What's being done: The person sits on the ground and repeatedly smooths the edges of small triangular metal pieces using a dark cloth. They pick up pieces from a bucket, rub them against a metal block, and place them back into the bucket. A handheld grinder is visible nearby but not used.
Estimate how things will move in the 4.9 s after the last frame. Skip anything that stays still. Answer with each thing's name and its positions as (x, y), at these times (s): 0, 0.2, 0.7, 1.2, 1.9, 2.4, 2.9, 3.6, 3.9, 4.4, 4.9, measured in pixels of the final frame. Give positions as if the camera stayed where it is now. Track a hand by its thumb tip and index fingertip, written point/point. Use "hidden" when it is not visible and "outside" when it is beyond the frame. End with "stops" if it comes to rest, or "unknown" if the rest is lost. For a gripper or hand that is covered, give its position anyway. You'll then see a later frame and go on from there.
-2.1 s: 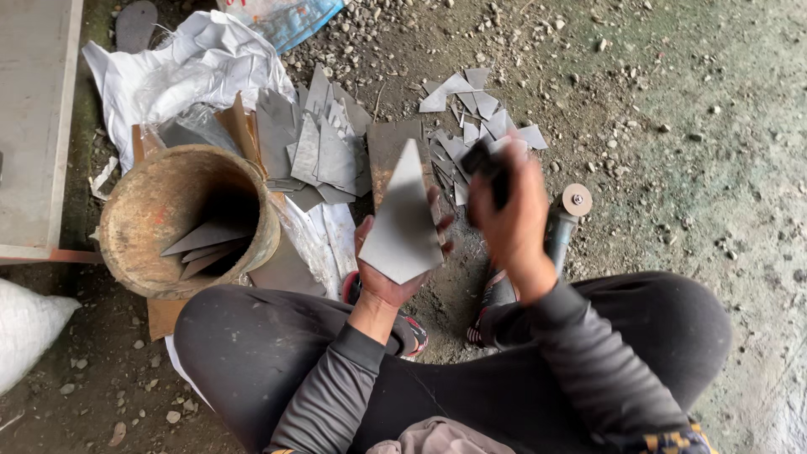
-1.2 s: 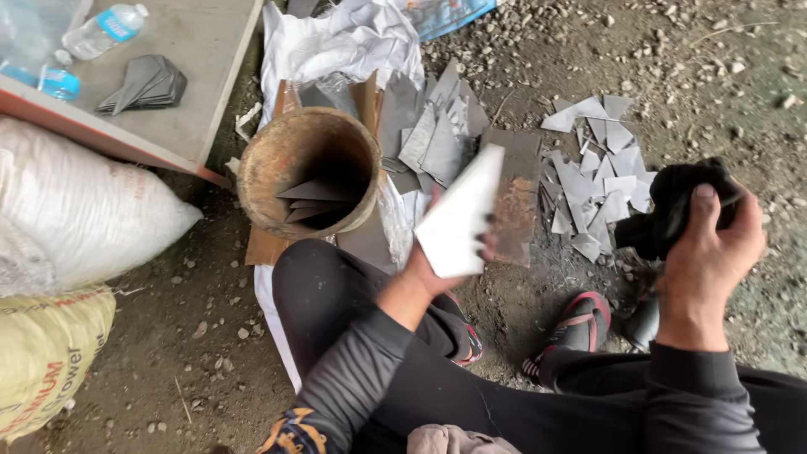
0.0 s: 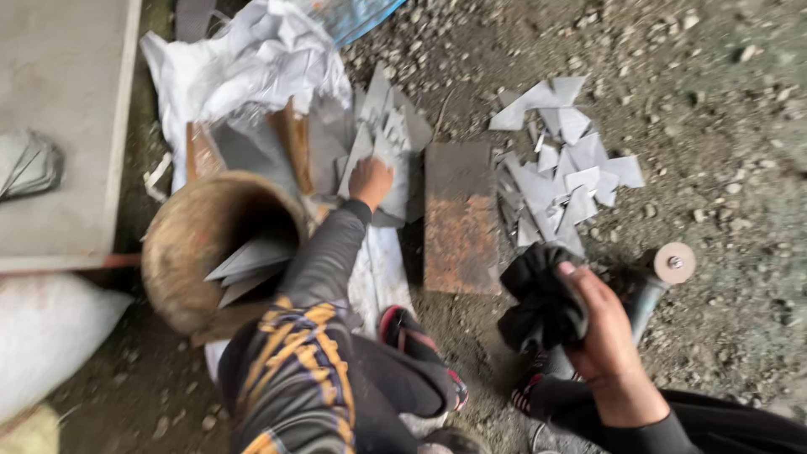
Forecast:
kite-shaped metal piece: hidden (375, 164) (372, 174) (373, 176) (451, 244) (455, 259) (453, 311) (452, 294) (470, 352) (457, 316) (445, 323)
dark cloth: (542, 299) (532, 303) (541, 299) (544, 293) (474, 313) (459, 313) (468, 310) (450, 333) (508, 271) (458, 330) (568, 266)
left hand: (396, 167)/(381, 167) (401, 180)/(354, 172) (389, 194)/(351, 177) (372, 161)/(360, 155) (418, 246)/(462, 229) (441, 283)/(480, 271) (430, 282)/(481, 276) (423, 296)/(475, 272) (459, 318)/(501, 305) (437, 284)/(499, 290) (418, 296)/(479, 279)
right hand: (569, 267)/(550, 265) (560, 276)/(548, 269) (565, 269)/(550, 265) (571, 252)/(541, 256) (473, 327)/(489, 286) (469, 310)/(476, 297) (457, 325)/(467, 297) (446, 346)/(454, 319) (511, 274)/(529, 254) (452, 347)/(463, 324) (574, 261)/(589, 258)

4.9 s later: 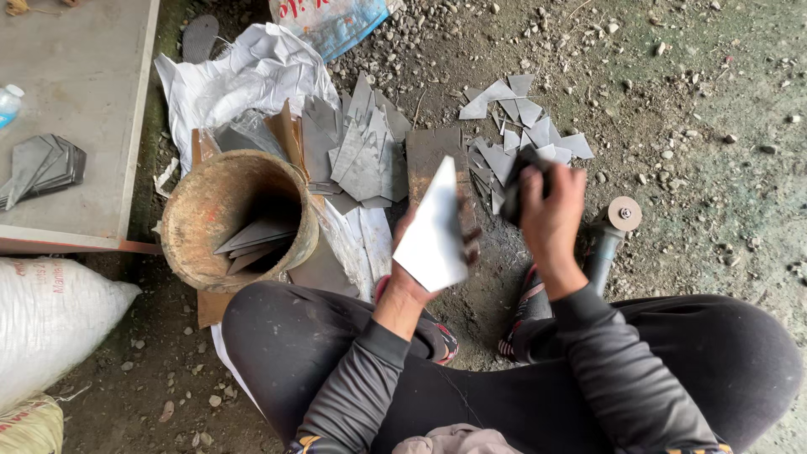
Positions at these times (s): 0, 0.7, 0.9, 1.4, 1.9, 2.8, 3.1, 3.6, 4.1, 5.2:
kite-shaped metal piece: (434, 232) (464, 264) (457, 254) (419, 208) (399, 201) (432, 214) (444, 196) (448, 219) (466, 250) (426, 210)
dark cloth: (522, 180) (496, 189) (548, 177) (470, 236) (456, 251) (424, 259) (434, 233) (453, 232) (567, 154) (460, 238)
left hand: (412, 209)/(457, 196) (455, 234)/(491, 232) (434, 234)/(477, 221) (416, 217)/(379, 194) (371, 205)/(409, 174) (414, 218)/(456, 208) (409, 212)/(457, 206) (423, 224)/(456, 213) (438, 233)/(491, 238) (415, 210)/(417, 208)
right hand: (525, 174)/(536, 173) (500, 185)/(514, 178) (566, 152)/(556, 151) (481, 211)/(472, 205) (465, 225)/(450, 227) (421, 261)/(425, 236) (433, 235)/(444, 219) (454, 226)/(468, 202) (579, 140)/(597, 135) (455, 232)/(457, 217)

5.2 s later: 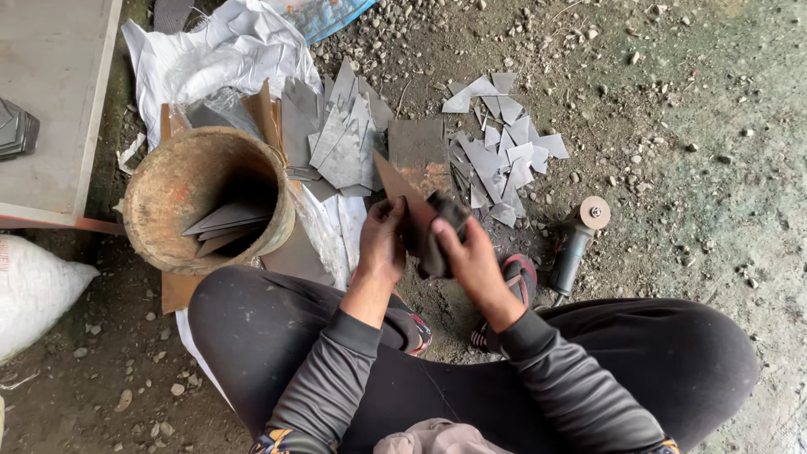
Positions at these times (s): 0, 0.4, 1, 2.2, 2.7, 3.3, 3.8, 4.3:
kite-shaped metal piece: (409, 202) (417, 197) (391, 201) (409, 223) (213, 197) (201, 176) (413, 173) (457, 218)
dark cloth: (443, 231) (465, 227) (448, 219) (548, 173) (544, 195) (492, 208) (677, 171) (489, 297)
left hand: (397, 201)/(399, 200) (379, 195)/(412, 178) (358, 197)/(420, 186) (380, 216)/(428, 187) (187, 194)/(190, 185) (185, 175)/(190, 168) (407, 158)/(405, 147) (448, 209)/(457, 203)
right hand: (438, 225)/(440, 210) (471, 203)/(463, 201) (441, 223)/(462, 198) (571, 148)/(565, 144) (554, 167)/(552, 172) (487, 190)/(501, 191) (665, 156)/(679, 155) (544, 268)/(556, 272)

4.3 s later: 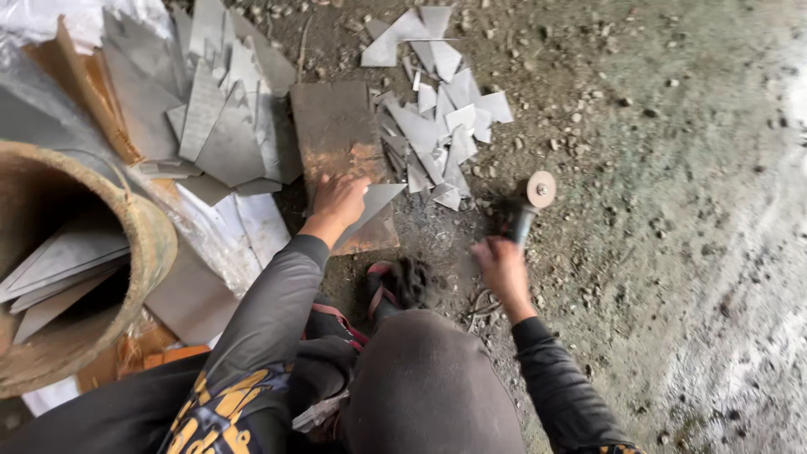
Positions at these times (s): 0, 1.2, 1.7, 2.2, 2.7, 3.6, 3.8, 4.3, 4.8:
kite-shaped metal piece: (371, 202) (384, 210) (383, 202) (384, 204) (382, 201) (378, 205) (378, 205) (359, 207) (291, 211)
angle grinder: (526, 217) (462, 262) (459, 248) (444, 235) (432, 224) (428, 225) (424, 227) (441, 228) (525, 244)
left hand: (359, 191)/(368, 182) (359, 199)/(366, 176) (356, 192)/(362, 176) (355, 188)/(363, 177) (352, 191)/(364, 174) (349, 194)/(362, 174) (351, 190)/(364, 172) (339, 192)/(344, 190) (292, 199)/(298, 208)
right hand: (474, 253)/(483, 252) (482, 270)/(458, 266) (501, 247)/(455, 259) (469, 211)/(459, 224) (453, 199)/(445, 216) (448, 200)/(439, 220) (444, 204)/(439, 222) (464, 216)/(458, 228) (558, 229)/(505, 237)

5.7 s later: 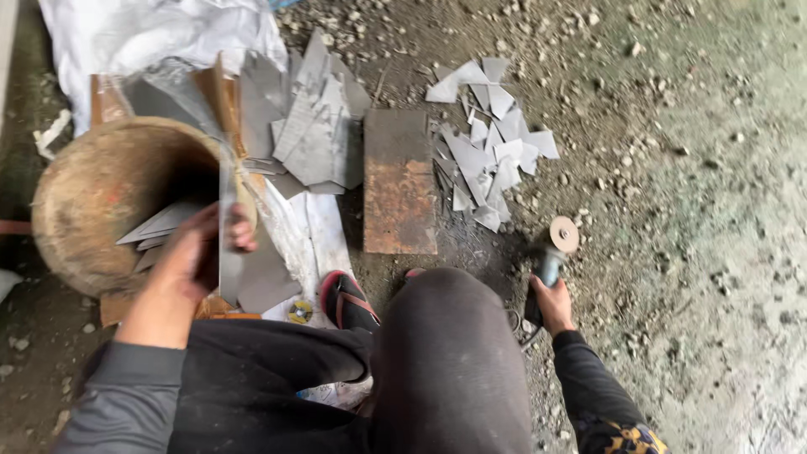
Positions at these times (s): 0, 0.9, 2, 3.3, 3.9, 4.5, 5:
kite-shaped metal piece: (228, 233) (138, 220) (161, 231) hidden hidden hidden hidden
kite-shaped metal piece: hidden hidden (294, 162) (474, 235) (380, 214) (374, 232) (381, 233)
dark cloth: hidden hidden (541, 205) (433, 178) (370, 225) (351, 271) (356, 272)
angle grinder: (551, 262) (526, 253) stops
left hand: (231, 216)/(240, 216) (104, 232)/(111, 235) (289, 163)/(274, 177) (465, 316)/(461, 247) (351, 250)/(393, 230) (334, 254)/(392, 231) (331, 260)/(394, 239)
right hand: (532, 275)/(541, 280) (513, 278)/(527, 285) (563, 240)/(567, 223) (479, 197)/(476, 166) (384, 263)/(396, 236) (373, 294)/(383, 265) (376, 298)/(386, 270)

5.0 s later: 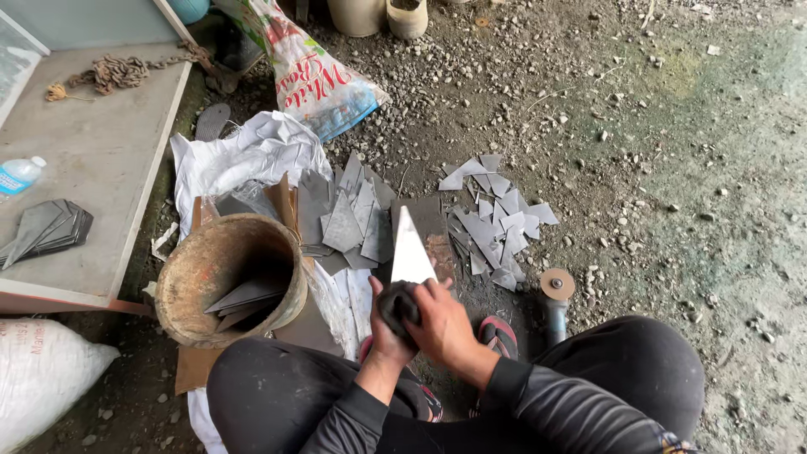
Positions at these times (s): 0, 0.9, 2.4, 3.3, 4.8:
kite-shaped metal piece: (410, 259) (425, 256) (388, 248) (401, 251) (422, 255)
dark cloth: (398, 308) (417, 271) (406, 291) (394, 308) (408, 279)
left hand: (374, 278)/(421, 265) (389, 272)/(432, 261) (371, 266)/(398, 230) (374, 269)/(412, 241) (391, 272)/(431, 256)
right hand: (410, 314)/(416, 288) (422, 289)/(424, 265) (412, 311)/(421, 289) (402, 326)/(406, 302) (414, 291)/(419, 272)

